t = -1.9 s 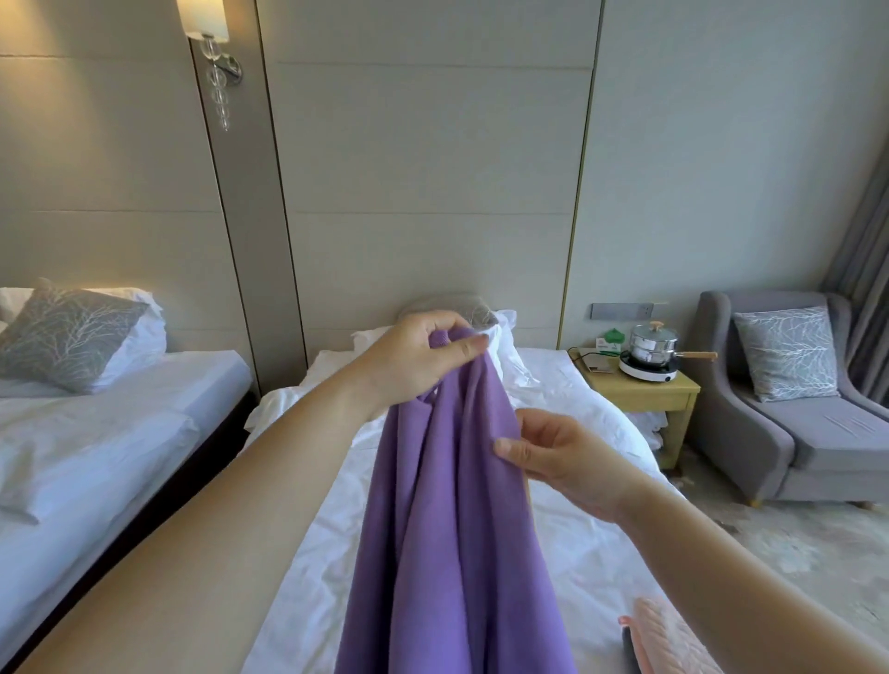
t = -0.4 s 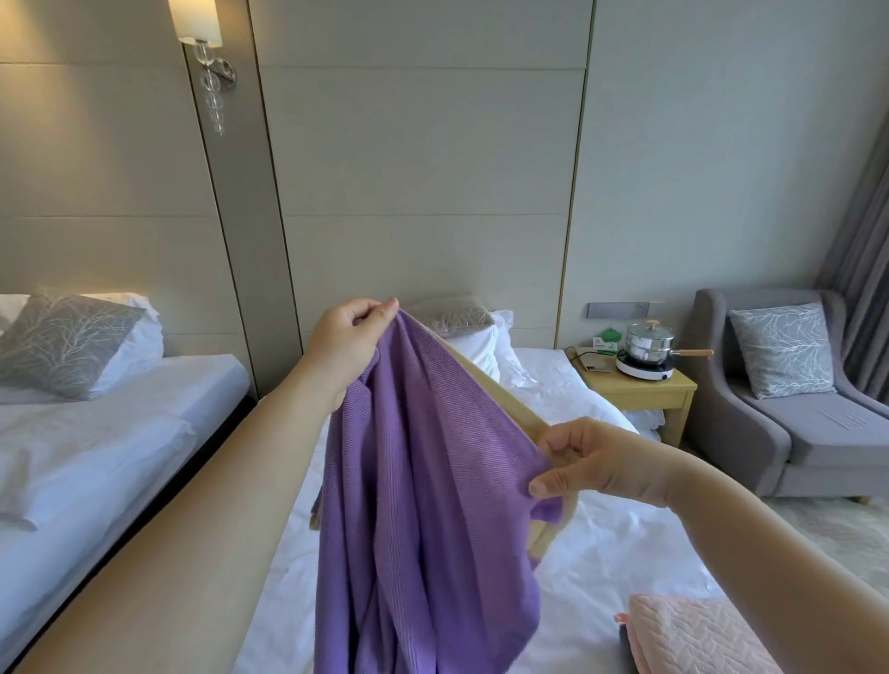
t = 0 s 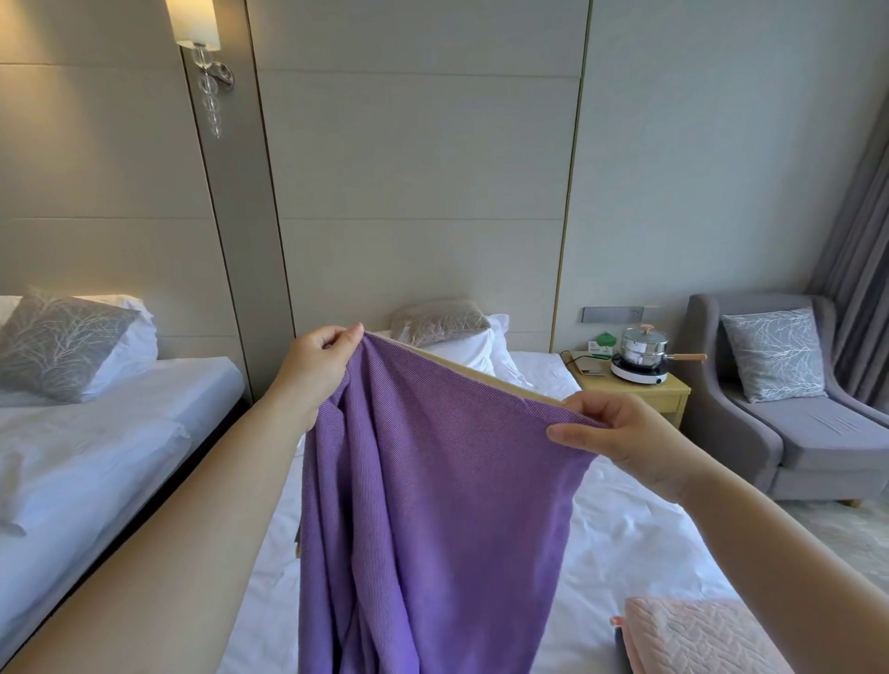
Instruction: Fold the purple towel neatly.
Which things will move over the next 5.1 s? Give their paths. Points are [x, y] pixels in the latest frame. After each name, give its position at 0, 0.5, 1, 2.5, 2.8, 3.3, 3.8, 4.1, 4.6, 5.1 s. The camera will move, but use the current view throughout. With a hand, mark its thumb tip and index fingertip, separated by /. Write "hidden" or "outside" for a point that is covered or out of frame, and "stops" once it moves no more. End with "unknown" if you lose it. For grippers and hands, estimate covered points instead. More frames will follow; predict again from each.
purple towel with yellow band: [431, 514] [442, 569] [462, 552] [448, 507] [424, 460] [408, 538] [445, 454] [446, 435] [429, 446] [420, 498]
left hand: [360, 320]/[366, 340] [392, 387]/[381, 399] [453, 395]/[472, 390] [443, 311]/[451, 279] [377, 218]/[387, 192] [263, 334]/[263, 315] [220, 274]/[215, 252] [219, 237]/[226, 222] [216, 258]/[216, 241] [288, 363]/[286, 354]
right hand: [546, 433]/[555, 435] [535, 404]/[545, 406] [488, 410]/[478, 396] [476, 446]/[468, 431] [477, 498]/[491, 498] [574, 478]/[590, 486] [613, 280]/[609, 270] [632, 248]/[633, 245] [629, 261]/[626, 266] [570, 362]/[569, 358]

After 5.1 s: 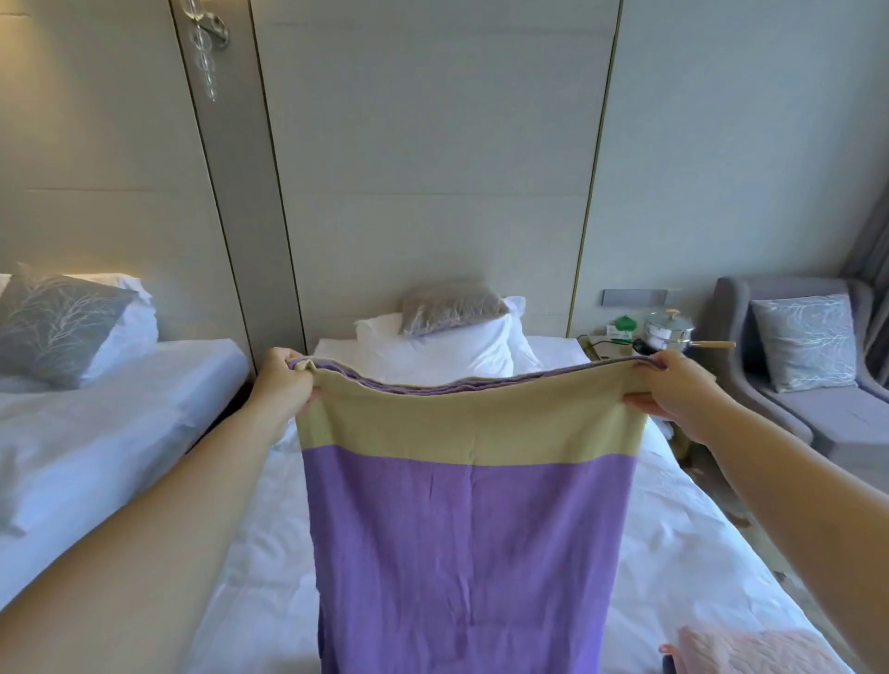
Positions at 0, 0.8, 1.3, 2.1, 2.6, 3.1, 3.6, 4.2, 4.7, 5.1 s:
purple towel with yellow band: [465, 535] [466, 353] [459, 587] outside outside outside outside outside [470, 673] outside
left hand: [305, 370]/[303, 360] [305, 224]/[295, 205] [258, 634]/[263, 610] outside outside outside outside [352, 640]/[328, 617] [458, 604]/[457, 603] [415, 577]/[386, 569]
right hand: [640, 373]/[638, 368] [639, 228]/[639, 227] [673, 644]/[671, 643] outside outside outside outside [545, 648]/[548, 632] [455, 536]/[457, 564] [464, 596]/[470, 597]

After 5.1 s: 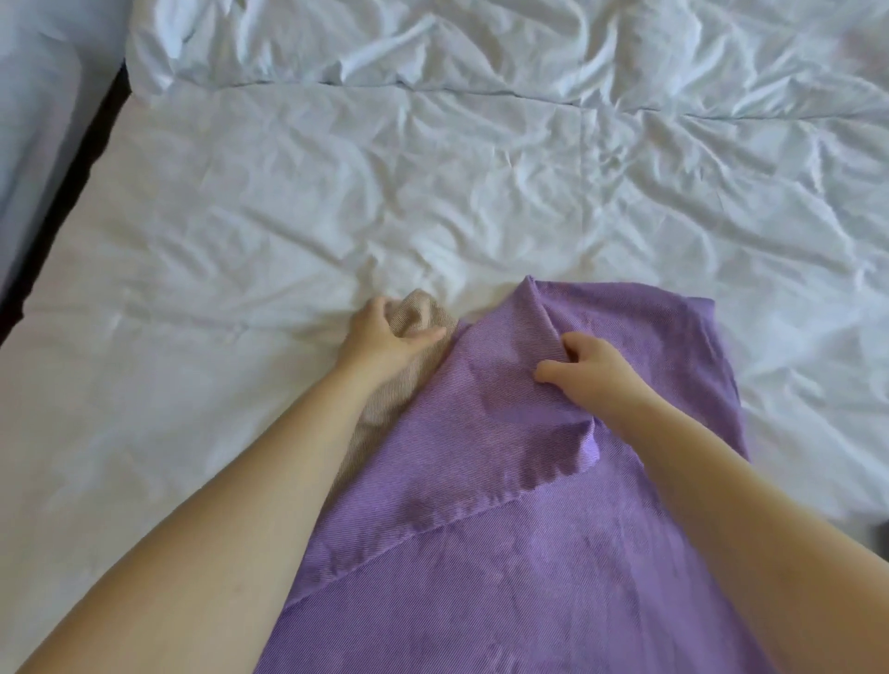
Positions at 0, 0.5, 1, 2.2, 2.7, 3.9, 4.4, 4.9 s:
purple towel with yellow band: [535, 521] [536, 525] [517, 512] [509, 486] [515, 528] [513, 478] [512, 446] [520, 425]
left hand: [446, 330]/[396, 305] [493, 378]/[472, 349] [382, 273]/[399, 266] [323, 267]/[294, 251] [617, 500]/[551, 430] [348, 264]/[349, 264] [335, 253]/[333, 243] [352, 215]/[341, 193]
right hand: [535, 369]/[544, 368] [509, 362]/[497, 350] [415, 299]/[447, 303] [578, 337]/[582, 292] [658, 369]/[652, 348] [705, 326]/[712, 322] [706, 280]/[713, 274] [731, 246]/[731, 216]

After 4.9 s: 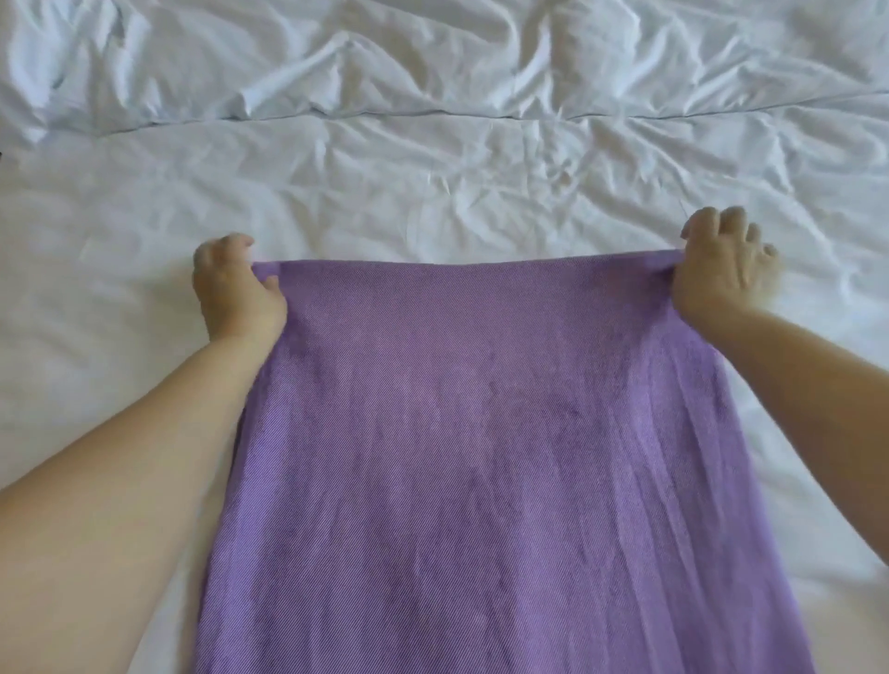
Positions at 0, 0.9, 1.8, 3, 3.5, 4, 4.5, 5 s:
purple towel with yellow band: [493, 500] [485, 613] outside hidden outside [489, 489] [488, 465] [475, 464]
left hand: [268, 273]/[253, 248] [336, 532]/[324, 474] outside unknown
right hand: [703, 264]/[699, 229] [630, 527]/[662, 465] outside outside outside/[886, 549] [698, 283]/[698, 282] [705, 240]/[707, 230] [625, 318]/[644, 274]

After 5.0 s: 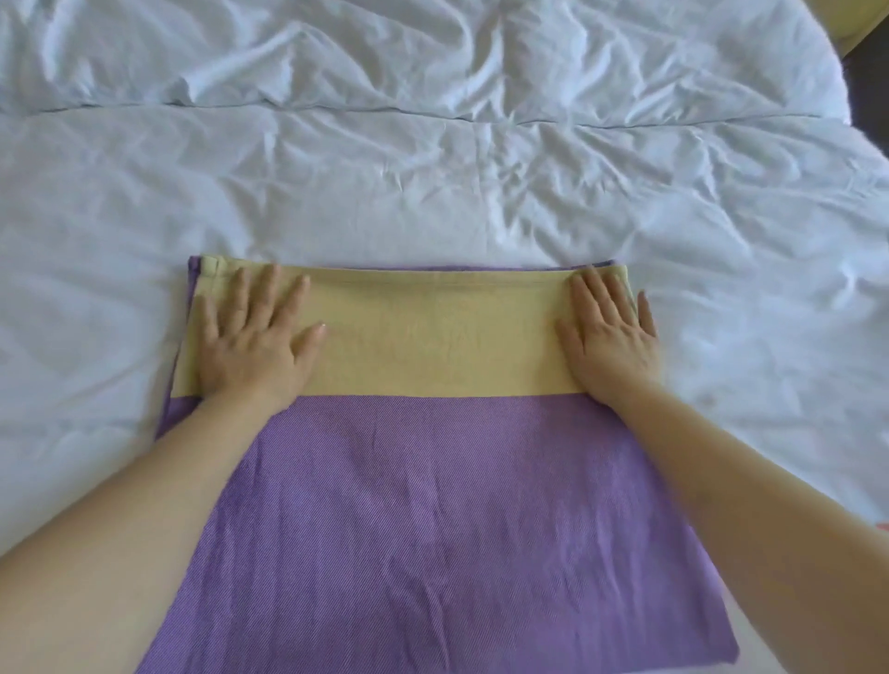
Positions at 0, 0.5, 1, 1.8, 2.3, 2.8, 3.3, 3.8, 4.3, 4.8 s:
purple towel with yellow band: [424, 459] [417, 462] [434, 483] [574, 497] [573, 508] [557, 591] [535, 543] [535, 531] [536, 520] [531, 514]
left hand: [315, 324]/[296, 280] [278, 545]/[259, 484] [191, 622]/[162, 620] outside/[623, 612] outside/[482, 643] outside/[428, 635] [483, 535]/[473, 466] [523, 365]/[519, 325] [503, 328]/[495, 285] [452, 298]/[445, 302]
right hand: [567, 316]/[586, 275] [597, 530]/[613, 472] [682, 621]/[715, 575] [702, 607]/[709, 599] [672, 625]/[693, 620] [655, 637]/[664, 597] [622, 477]/[645, 419] [653, 345]/[688, 316] [655, 342]/[672, 308] [599, 330]/[611, 281]

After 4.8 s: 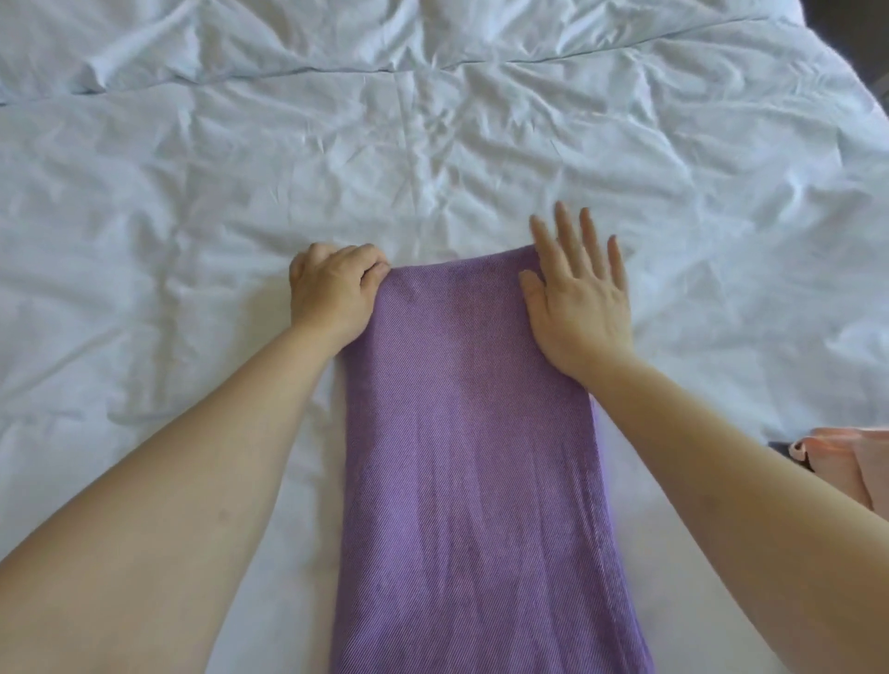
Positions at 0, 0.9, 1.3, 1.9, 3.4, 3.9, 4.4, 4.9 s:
purple towel with yellow band: [475, 459] [475, 474] [490, 642] hidden outside outside outside outside
left hand: [379, 256]/[377, 261] [396, 577]/[368, 513] outside unknown
right hand: [522, 268]/[533, 217] [569, 563]/[606, 498] outside unknown

